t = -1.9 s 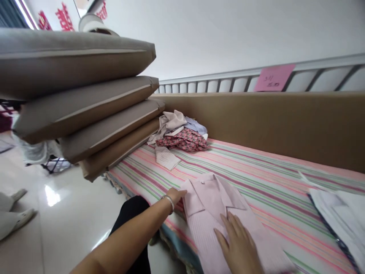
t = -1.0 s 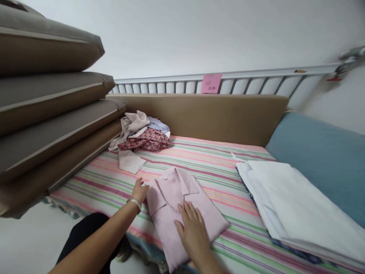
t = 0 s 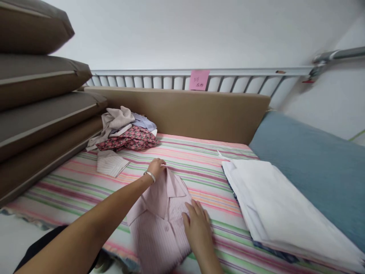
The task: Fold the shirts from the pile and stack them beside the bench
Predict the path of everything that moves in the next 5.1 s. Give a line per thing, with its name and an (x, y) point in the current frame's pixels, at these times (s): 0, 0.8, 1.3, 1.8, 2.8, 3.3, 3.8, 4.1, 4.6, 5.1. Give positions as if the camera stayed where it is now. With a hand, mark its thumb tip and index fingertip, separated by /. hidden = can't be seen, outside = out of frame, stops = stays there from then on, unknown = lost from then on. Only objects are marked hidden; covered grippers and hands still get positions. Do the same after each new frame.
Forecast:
pale pink collared shirt: (163, 218) (163, 219) (163, 219) (161, 220) (161, 207) (174, 206) (195, 205) (272, 190) (275, 206) (276, 207)
left hand: (165, 167)/(167, 165) (142, 228)/(146, 207) (124, 257)/(133, 263) (150, 268)/outside (154, 179)/(149, 181) unknown
right hand: (186, 213)/(186, 204) (164, 227)/(167, 209) (209, 260)/(208, 247) (171, 246)/(171, 241) unknown

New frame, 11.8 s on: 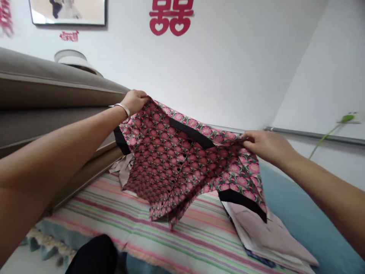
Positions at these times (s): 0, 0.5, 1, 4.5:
pink floral shirt with black trim: (180, 167) (186, 183) (183, 194) (186, 126)
left hand: (149, 100)/(149, 104) (146, 119)/(140, 124) (145, 123)/(142, 128) (144, 86)/(143, 89)
right hand: (243, 142)/(241, 143) (236, 137)/(230, 147) (221, 158)/(220, 161) (251, 110)/(252, 110)

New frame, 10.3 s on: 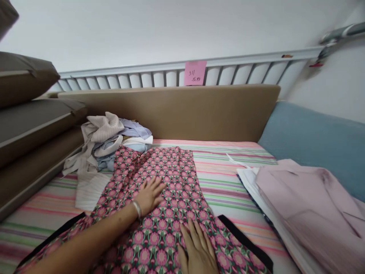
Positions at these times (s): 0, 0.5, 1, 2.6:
pink floral shirt with black trim: (157, 213) (157, 213) (157, 213) (160, 176)
left hand: (161, 190)/(164, 178) outside/(92, 255) outside unknown
right hand: (180, 244)/(180, 223) outside/(190, 251) outside unknown

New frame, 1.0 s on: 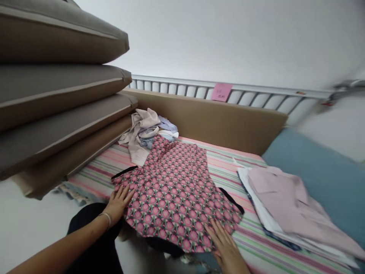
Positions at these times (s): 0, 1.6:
pink floral shirt with black trim: (177, 194) (196, 149)
left hand: (118, 205)/(134, 191) outside

